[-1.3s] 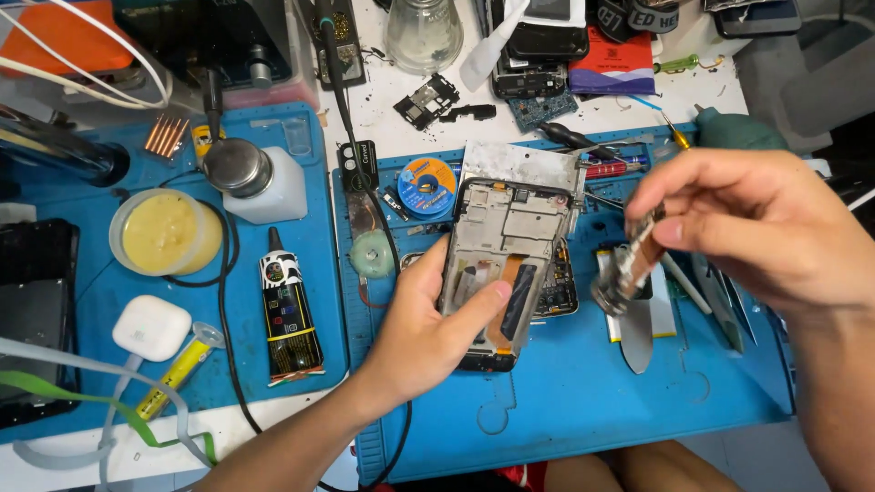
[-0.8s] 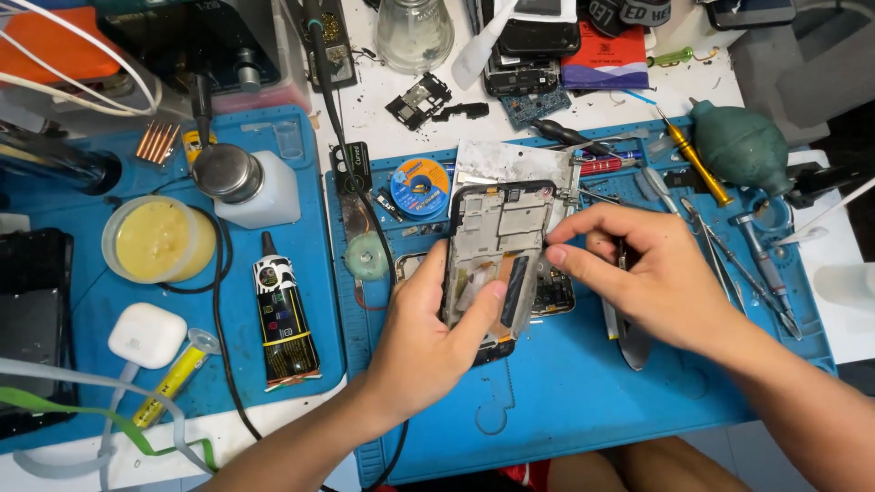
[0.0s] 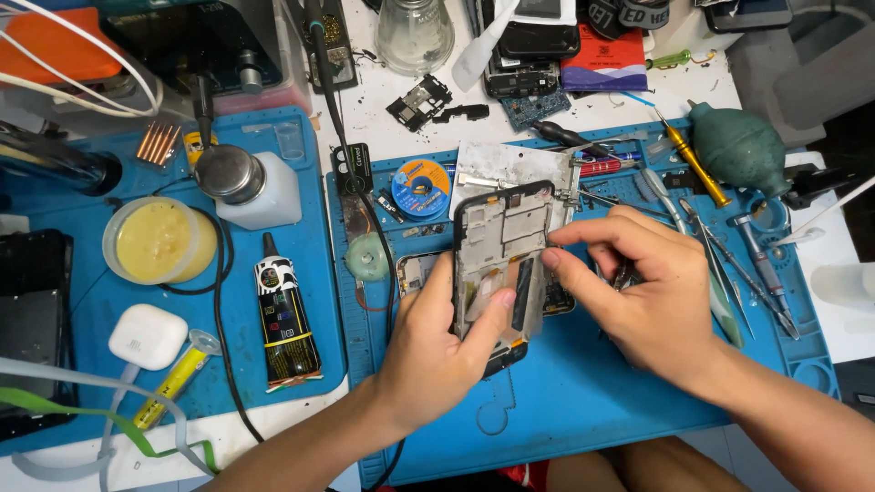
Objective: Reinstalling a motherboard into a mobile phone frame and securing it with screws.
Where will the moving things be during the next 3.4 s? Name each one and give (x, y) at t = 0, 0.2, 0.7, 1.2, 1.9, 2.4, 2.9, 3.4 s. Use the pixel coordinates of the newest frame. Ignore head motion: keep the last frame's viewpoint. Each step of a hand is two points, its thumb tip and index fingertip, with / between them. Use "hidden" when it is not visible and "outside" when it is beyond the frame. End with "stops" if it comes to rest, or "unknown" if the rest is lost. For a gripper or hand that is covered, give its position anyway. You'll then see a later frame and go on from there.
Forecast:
small dark metal and copper-coloured part: (625, 275) (626, 279) (641, 266) (651, 262) (690, 310) (719, 347) (697, 337) (697, 323)
white-handled scraper tool: hidden hidden hidden hidden (647, 232) (616, 307) (604, 298) (601, 287)
left hand: (506, 298)/(502, 262) (507, 295)/(504, 244) (514, 302)/(507, 247) (519, 305)/(513, 251) (503, 299)/(489, 249) (514, 300)/(511, 263) (514, 304)/(509, 277) (516, 300)/(516, 265)
right hand: (550, 251)/(554, 240) (552, 259)/(553, 243) (567, 253)/(562, 238) (571, 262)/(573, 246) (655, 249)/(657, 230) (635, 344)/(612, 302) (616, 332)/(601, 299) (616, 317)/(595, 281)

